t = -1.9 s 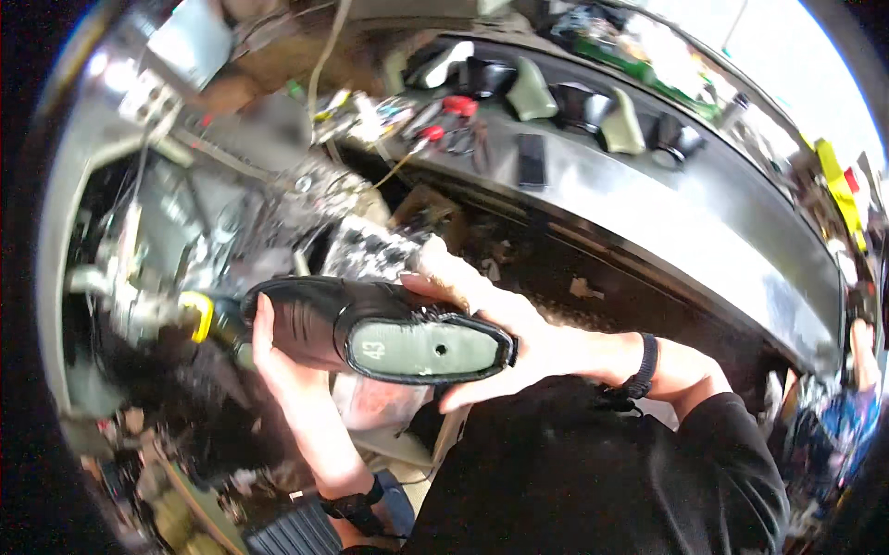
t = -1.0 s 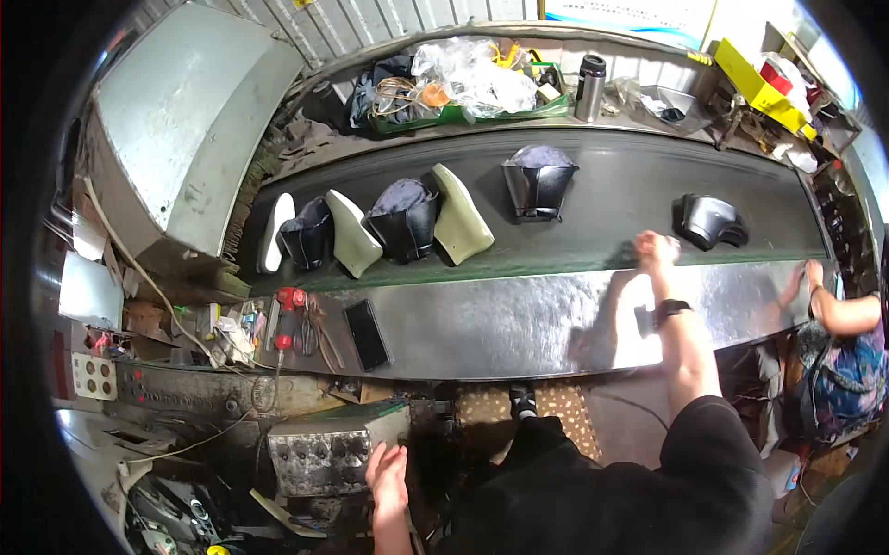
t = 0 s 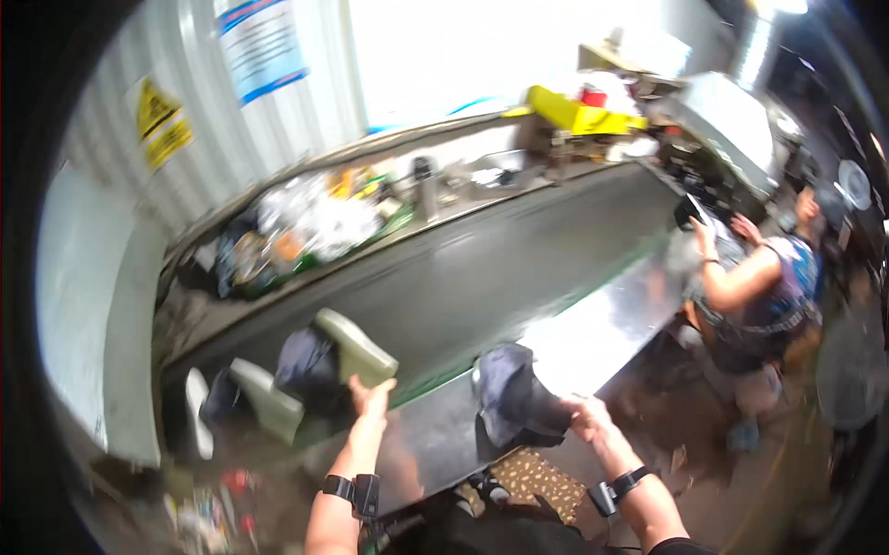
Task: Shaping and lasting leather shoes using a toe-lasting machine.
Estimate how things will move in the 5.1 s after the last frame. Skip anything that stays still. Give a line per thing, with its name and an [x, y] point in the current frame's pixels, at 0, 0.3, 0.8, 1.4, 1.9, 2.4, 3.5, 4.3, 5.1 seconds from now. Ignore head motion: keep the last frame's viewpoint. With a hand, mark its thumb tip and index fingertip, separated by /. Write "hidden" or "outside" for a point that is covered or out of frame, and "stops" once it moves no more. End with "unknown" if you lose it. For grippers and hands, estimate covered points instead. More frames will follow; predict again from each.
black leather shoe upper: [517, 397] [533, 411] [546, 404] [537, 398] [538, 401] [466, 464] [456, 451] [415, 550] hidden
pale green shoe last: [357, 350] [351, 342] [376, 379] [450, 438] [448, 442] [415, 416] [507, 485] outside hidden
left hand: [391, 385]/[358, 378] [382, 359]/[346, 364] [375, 415]/[352, 378] [473, 477]/[472, 461] [462, 440]/[421, 427] [422, 417]/[425, 418] [438, 415]/[411, 417] [348, 515]/[340, 523] unknown
right hand: [562, 399]/[568, 384] [562, 414]/[574, 392] [580, 387]/[587, 365] [563, 409]/[569, 390] [587, 413]/[581, 406] [535, 506]/[539, 497] [509, 491]/[497, 454] [428, 509]/[419, 492] unknown

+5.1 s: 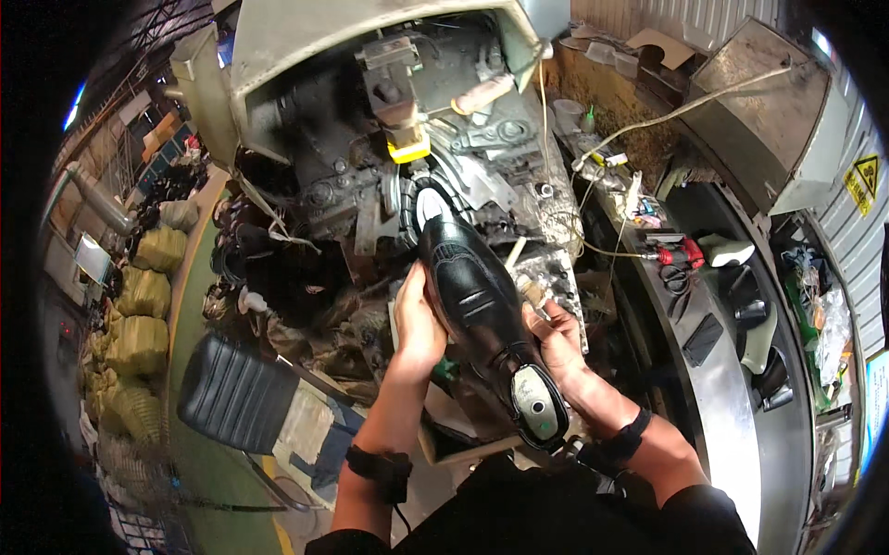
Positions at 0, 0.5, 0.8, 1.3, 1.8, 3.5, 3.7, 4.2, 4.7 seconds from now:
black leather shoe on last: hidden hidden hidden hidden hidden [421, 423] [339, 390] [626, 383] [748, 473]
black leather shoe upper: [475, 302] [431, 234] [430, 214] [434, 220] [438, 229] [446, 240] [446, 240] [446, 240] hidden
pale green shoe last: [535, 402] [479, 310] [467, 275] [468, 284] [467, 297] [459, 292] [459, 292] [459, 292] hidden
left hand: [420, 260]/[445, 249] [396, 237]/[413, 237] [415, 253]/[433, 249] [419, 260]/[431, 260] [423, 269]/[434, 271] [419, 437]/[408, 401] [255, 366]/[280, 325] [624, 387]/[628, 300] [707, 441]/[726, 417]
right hand: [527, 308]/[525, 306] [485, 262]/[484, 248] [483, 248]/[481, 240] [483, 254]/[480, 243] [482, 254]/[479, 243] [579, 277]/[585, 268] [577, 273]/[578, 259] [633, 384]/[656, 279] [782, 482]/[800, 473]

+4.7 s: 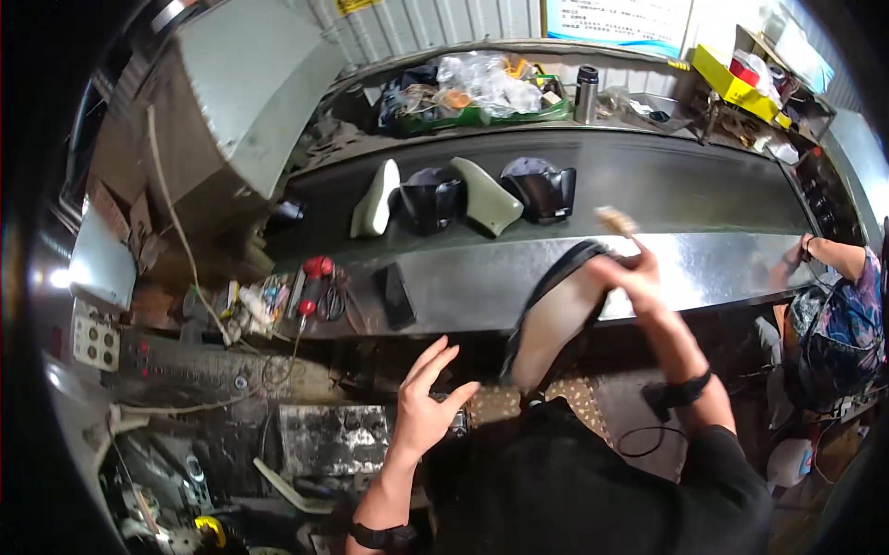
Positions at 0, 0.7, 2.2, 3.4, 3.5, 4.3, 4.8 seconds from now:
black leather shoe on last: [556, 316] [705, 197] [705, 197] hidden hidden hidden hidden
black leather shoe upper: [539, 190] [539, 190] [621, 265] [540, 291] [539, 295] [532, 298] [480, 312]
pale green shoe last: [486, 197] [486, 197] [515, 230] [565, 337] [566, 341] [562, 348] [539, 376]
left hand: [468, 387]/[450, 352] [428, 377]/[419, 358] [504, 275]/[518, 252] [512, 242]/[507, 249] [512, 243]/[507, 250] [517, 254]/[502, 255] [436, 258]/[423, 261]
right hand: [597, 268]/[607, 218] [575, 217]/[604, 223] [662, 328]/[655, 334] [554, 357]/[593, 316] [555, 361]/[591, 319] [558, 357]/[569, 319] [501, 284]/[498, 292]

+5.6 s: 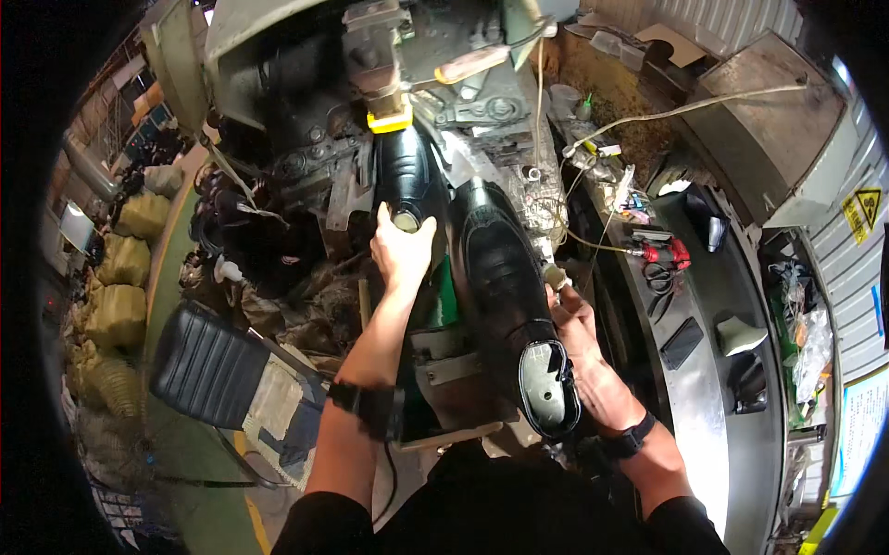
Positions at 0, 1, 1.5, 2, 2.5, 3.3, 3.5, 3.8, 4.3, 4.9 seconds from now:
black leather shoe upper: [404, 173] hidden hidden hidden hidden hidden hidden hidden [339, 403] [553, 326]
pale green shoe last: [406, 221] hidden hidden hidden hidden hidden hidden hidden hidden [548, 371]
black leather shoe upper: [503, 284] [421, 206] [426, 218] [424, 220] [419, 210] [418, 209] [418, 209] [418, 209] [418, 209] hidden
pale green shoe last: [546, 387] [443, 256] [448, 282] [445, 284] [437, 270] [437, 271] [437, 271] [437, 271] [437, 271] hidden
left hand: [431, 225]/[381, 207] [394, 230]/[414, 235] [394, 238]/[407, 254] [391, 245]/[409, 249] [394, 234]/[430, 229] [432, 321]/[435, 319] [457, 347]/[457, 335] [442, 361]/[423, 343] [327, 391]/[305, 369] [397, 238]/[430, 228]
right hand: [546, 290]/[544, 275] [462, 225]/[461, 226] [461, 235]/[459, 226] [460, 230]/[454, 225] [461, 234]/[440, 239] [477, 256]/[475, 239] [467, 276]/[473, 261] [479, 268]/[469, 246] [483, 267]/[484, 262] [553, 432]/[645, 325]

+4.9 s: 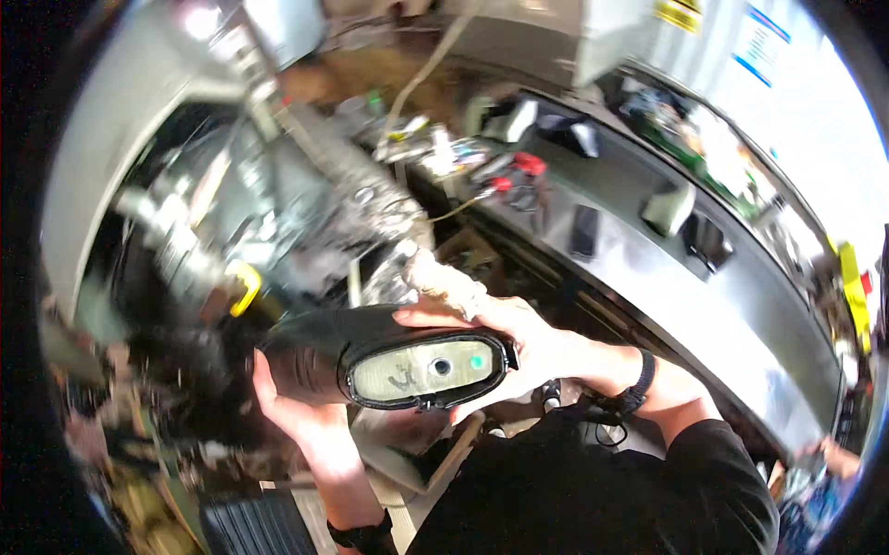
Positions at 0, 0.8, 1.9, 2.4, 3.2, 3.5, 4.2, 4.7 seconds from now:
black leather shoe upper: [347, 354] [806, 324] stops
black leather shoe upper: [707, 241] [707, 241] [728, 352] [733, 319] [688, 288] [676, 300] [666, 306] [665, 274]
pale green shoe last: [668, 210] [668, 210] [680, 214] [697, 257] [682, 320] [674, 343] [666, 355] [678, 324]
left hand: [256, 351]/[275, 324] [566, 324]/[555, 325] [672, 252]/[667, 213] [668, 302]/[686, 302] [674, 253]/[666, 255] [663, 256]/[654, 261] [667, 281]/[650, 270] [637, 233]/[623, 233]
right hand: [459, 418]/[433, 289] [770, 337]/[767, 341] [713, 416]/[714, 417] [724, 384]/[720, 380] [664, 347]/[713, 346] [658, 353]/[684, 343] [652, 358]/[662, 347] [688, 326]/[688, 306]

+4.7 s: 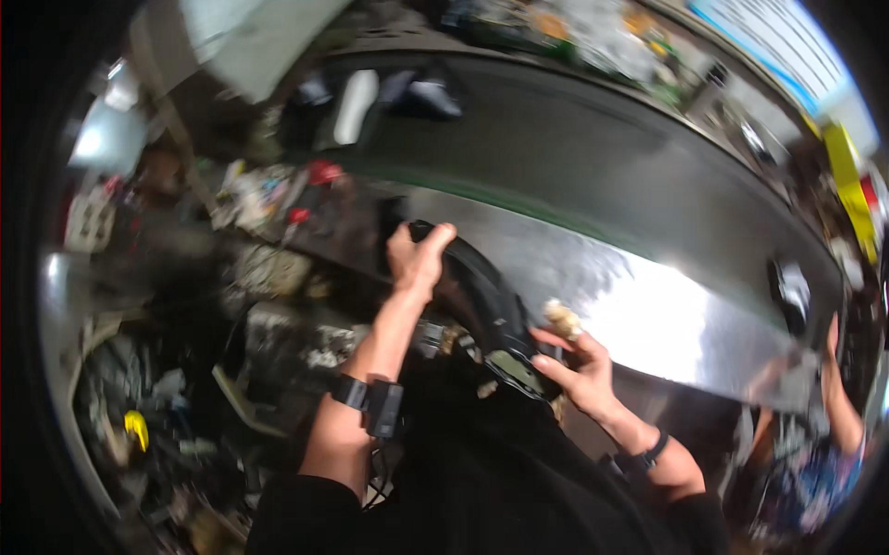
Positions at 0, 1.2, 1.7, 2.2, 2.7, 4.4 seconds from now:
black leather shoe upper: hidden [158, 435] [219, 453] hidden hidden hidden
black leather shoe upper: [481, 298] [251, 420] [227, 414] [214, 405] [208, 410] hidden
pale green shoe last: [513, 372] [279, 509] [247, 488] [230, 450] [215, 455] hidden
left hand: [448, 227]/[436, 227] [174, 436]/[184, 438] [248, 473]/[222, 466] [191, 451]/[192, 440] [204, 448]/[206, 440] [266, 429]/[274, 424]
right hand: [538, 365]/[547, 321] [234, 438]/[230, 417] [210, 430]/[210, 416] [215, 403]/[219, 396] [206, 412]/[209, 412] [212, 470]/[187, 439]

